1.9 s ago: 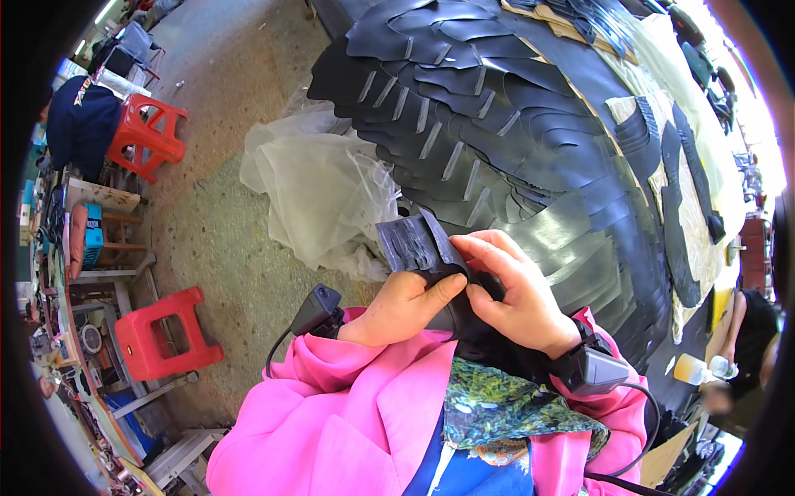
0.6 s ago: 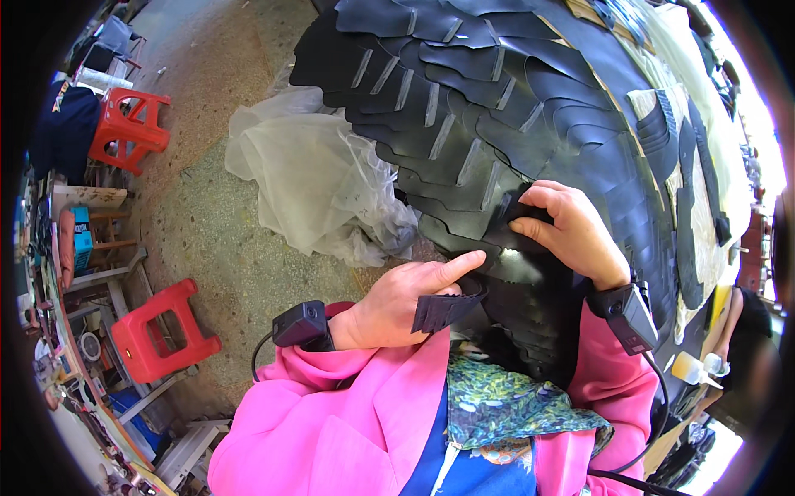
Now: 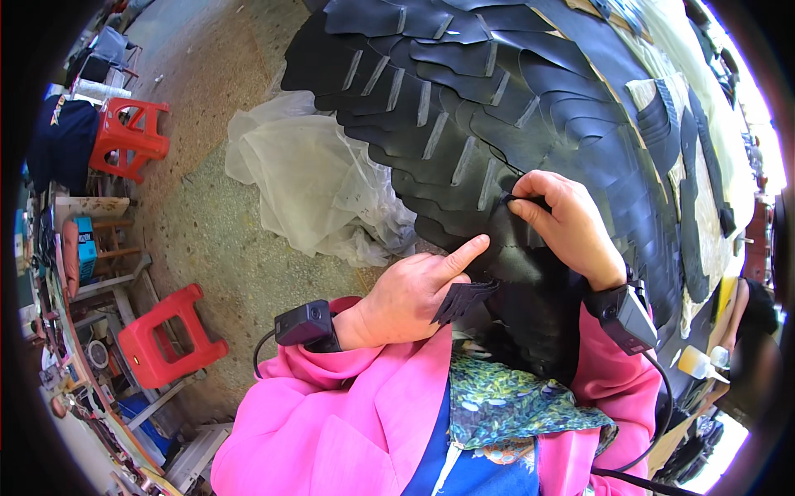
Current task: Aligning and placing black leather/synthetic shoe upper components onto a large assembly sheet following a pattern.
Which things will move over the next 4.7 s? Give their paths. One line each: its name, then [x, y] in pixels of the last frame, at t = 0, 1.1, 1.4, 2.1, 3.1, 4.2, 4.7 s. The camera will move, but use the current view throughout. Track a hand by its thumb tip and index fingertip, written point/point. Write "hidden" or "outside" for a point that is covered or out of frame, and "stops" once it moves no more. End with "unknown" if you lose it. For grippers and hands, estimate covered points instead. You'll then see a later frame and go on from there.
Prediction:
stack of black leather pieces: [462, 300] [498, 262] [486, 261] [456, 266] [458, 297] [478, 271] [494, 266]
black leather shoe piece: [522, 211] [556, 197] [556, 197] [556, 197] hidden hidden hidden
left hand: [452, 298]/[448, 297] [468, 269]/[482, 244] [470, 293]/[503, 263] [482, 311]/[483, 280] [447, 303]/[466, 286] [445, 271]/[448, 259] [453, 266]/[465, 252]
right hand: [513, 209]/[521, 196] [605, 170]/[617, 149] [540, 281]/[546, 264] [485, 326]/[481, 262] [514, 192]/[516, 172] [505, 183]/[513, 169] [506, 169]/[516, 162]

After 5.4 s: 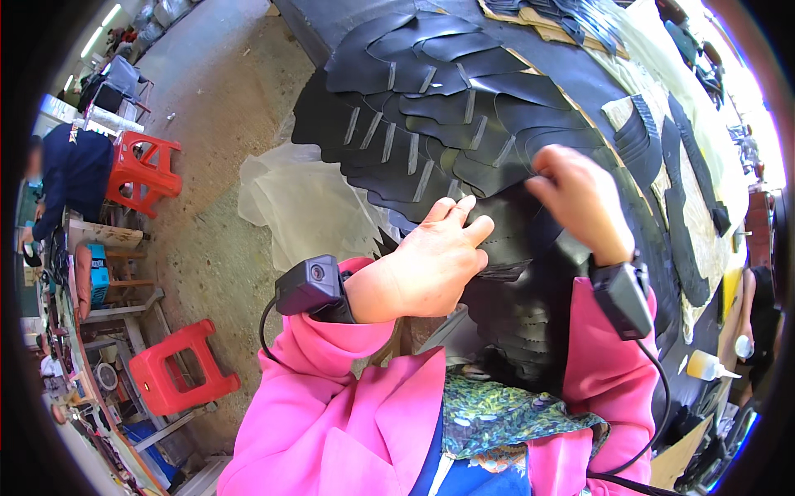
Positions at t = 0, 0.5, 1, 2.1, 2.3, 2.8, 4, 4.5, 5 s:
stack of black leather pieces: [497, 270] [441, 267] [459, 269] [534, 249] [536, 242] [537, 230] [506, 261] [432, 255] [441, 290]
black leather shoe piece: hidden hidden hidden [525, 160] [521, 162] [522, 162] [538, 143] [517, 155] [517, 155]
left hand: [455, 271]/[462, 266] [453, 299]/[456, 290] [480, 302]/[475, 293] [484, 252]/[496, 228] [489, 244]/[497, 221] [492, 228]/[494, 215] [466, 273]/[480, 252] [447, 275]/[454, 246] [438, 297]/[447, 285]
right hand: [534, 184]/[547, 172] [497, 319]/[494, 291] [499, 307]/[488, 270] [522, 160]/[527, 154] [518, 161]/[525, 156] [519, 160]/[527, 155] [507, 198]/[506, 153] [459, 313]/[456, 242] [487, 243]/[469, 222]

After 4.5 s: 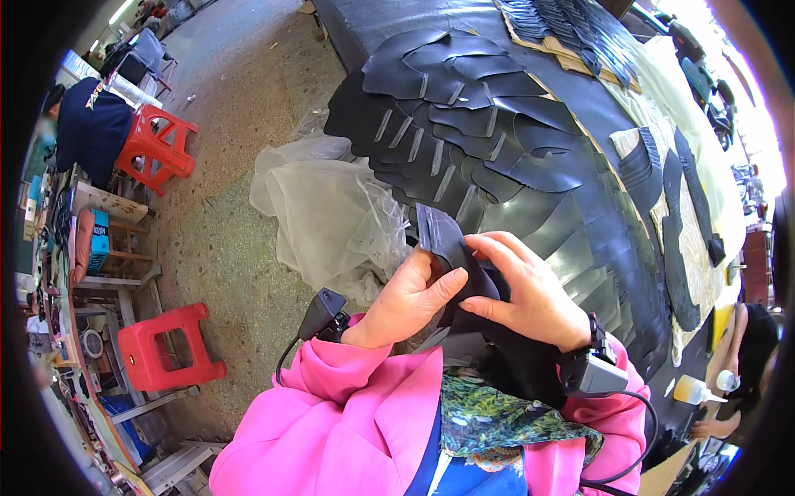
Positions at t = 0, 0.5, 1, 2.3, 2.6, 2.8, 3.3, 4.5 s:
stack of black leather pieces: [447, 248] [452, 282] [445, 289] [445, 295] [462, 282] [465, 277] [480, 256] hidden
black leather shoe piece: hidden [476, 249] [489, 207] [485, 204] [487, 204] [490, 205] [520, 186] hidden
left hand: [459, 267]/[467, 243] [448, 289]/[457, 279] [422, 305]/[414, 298] [442, 271]/[441, 262] [447, 268]/[448, 260] [454, 264]/[456, 255] [457, 261]/[461, 254] [479, 217]/[481, 202]
right hand: [467, 304]/[471, 238] [497, 242]/[483, 222] [485, 211]/[493, 195] [488, 199]/[498, 193] [485, 197]/[497, 191] [483, 196]/[495, 190] [604, 192]/[604, 177] [517, 151]/[526, 149]

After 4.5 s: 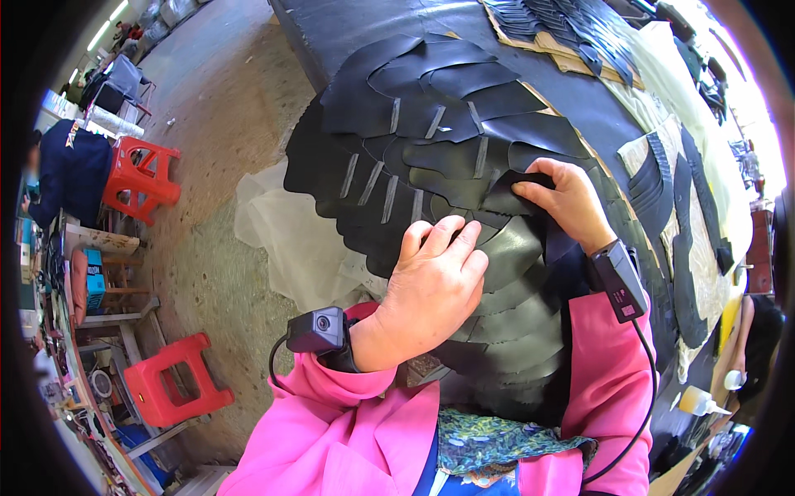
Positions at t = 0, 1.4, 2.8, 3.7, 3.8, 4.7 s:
left hand: [471, 279]/[472, 264] [490, 272]/[486, 249] [513, 260]/[508, 211] [398, 269]/[412, 246] [393, 270]/[408, 248] [449, 331]/[459, 306]
right hand: [514, 189]/[523, 182] [507, 184]/[521, 181] [581, 454]/[584, 439] [658, 415]/[659, 401] [662, 410]/[661, 395] [656, 370]/[662, 358]

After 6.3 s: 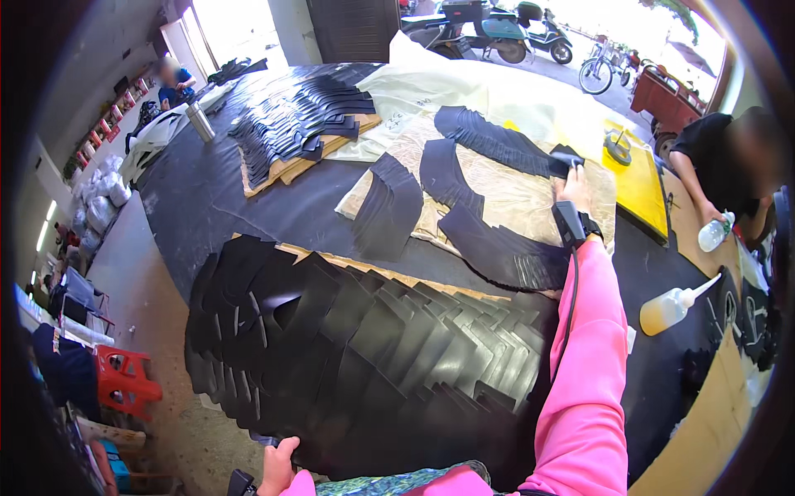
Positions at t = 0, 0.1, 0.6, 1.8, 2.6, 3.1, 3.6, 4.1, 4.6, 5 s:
small bunch of black leather pieces: [565, 160] [563, 157] [584, 145] [196, 446] [198, 447] [201, 461] [197, 469] [205, 466] stops
left hand: [290, 442]/[294, 427] [290, 440]/[292, 425] [292, 435]/[298, 440] [271, 449]/[276, 443] [269, 450]/[264, 436] [271, 456]/[256, 424] [270, 467]/[266, 454] [275, 461]/[272, 449] [278, 458]/[269, 440] [282, 463]/[272, 441]
right hand: [549, 179]/[564, 165] [561, 163]/[566, 157] [632, 149]/[617, 129] [267, 448]/[231, 420] [269, 442]/[250, 434] [269, 447]/[260, 442] [281, 399]/[286, 384] [286, 398]/[289, 381] [276, 415]/[278, 401] [277, 417]/[280, 402]

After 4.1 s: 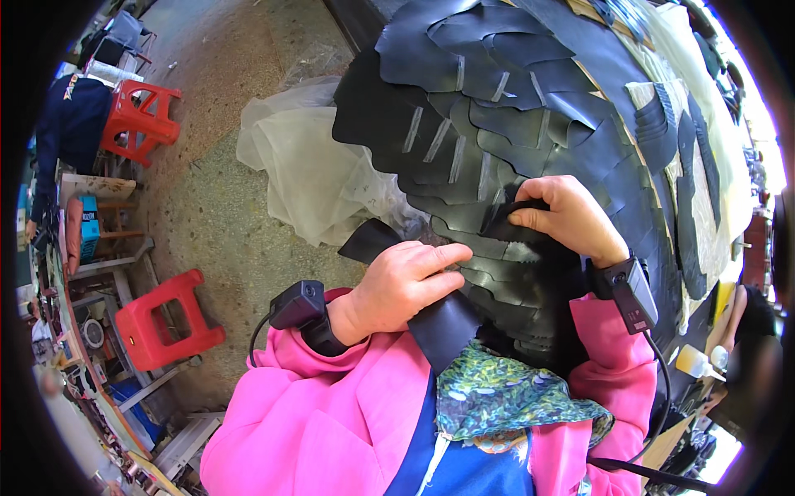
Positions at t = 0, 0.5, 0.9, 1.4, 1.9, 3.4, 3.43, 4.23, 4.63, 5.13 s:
small bunch of black leather pieces: [437, 322] [457, 314] [467, 320] [469, 323] [463, 308] [468, 294] [469, 296] [472, 221] [501, 238] [515, 242]
black leather shoe piece: [515, 221] [508, 234] [510, 240] [509, 237] [512, 219] [534, 201] [563, 190] [563, 190] [563, 190] hidden
left hand: [442, 296]/[455, 279] [459, 296]/[471, 269] [460, 304]/[475, 272] [451, 303]/[474, 280] [443, 294]/[465, 268] [437, 281]/[455, 270] [439, 282]/[456, 271] [471, 272]/[501, 248] [495, 272]/[501, 212] [508, 235]/[512, 224]
right hand: [513, 221]/[519, 200] [512, 241]/[516, 224] [509, 244]/[517, 225] [516, 234]/[522, 216] [510, 216]/[516, 199] [538, 169]/[557, 159] [551, 169]/[568, 159] [474, 299]/[503, 230] [528, 260]/[512, 234] [622, 155]/[612, 134]

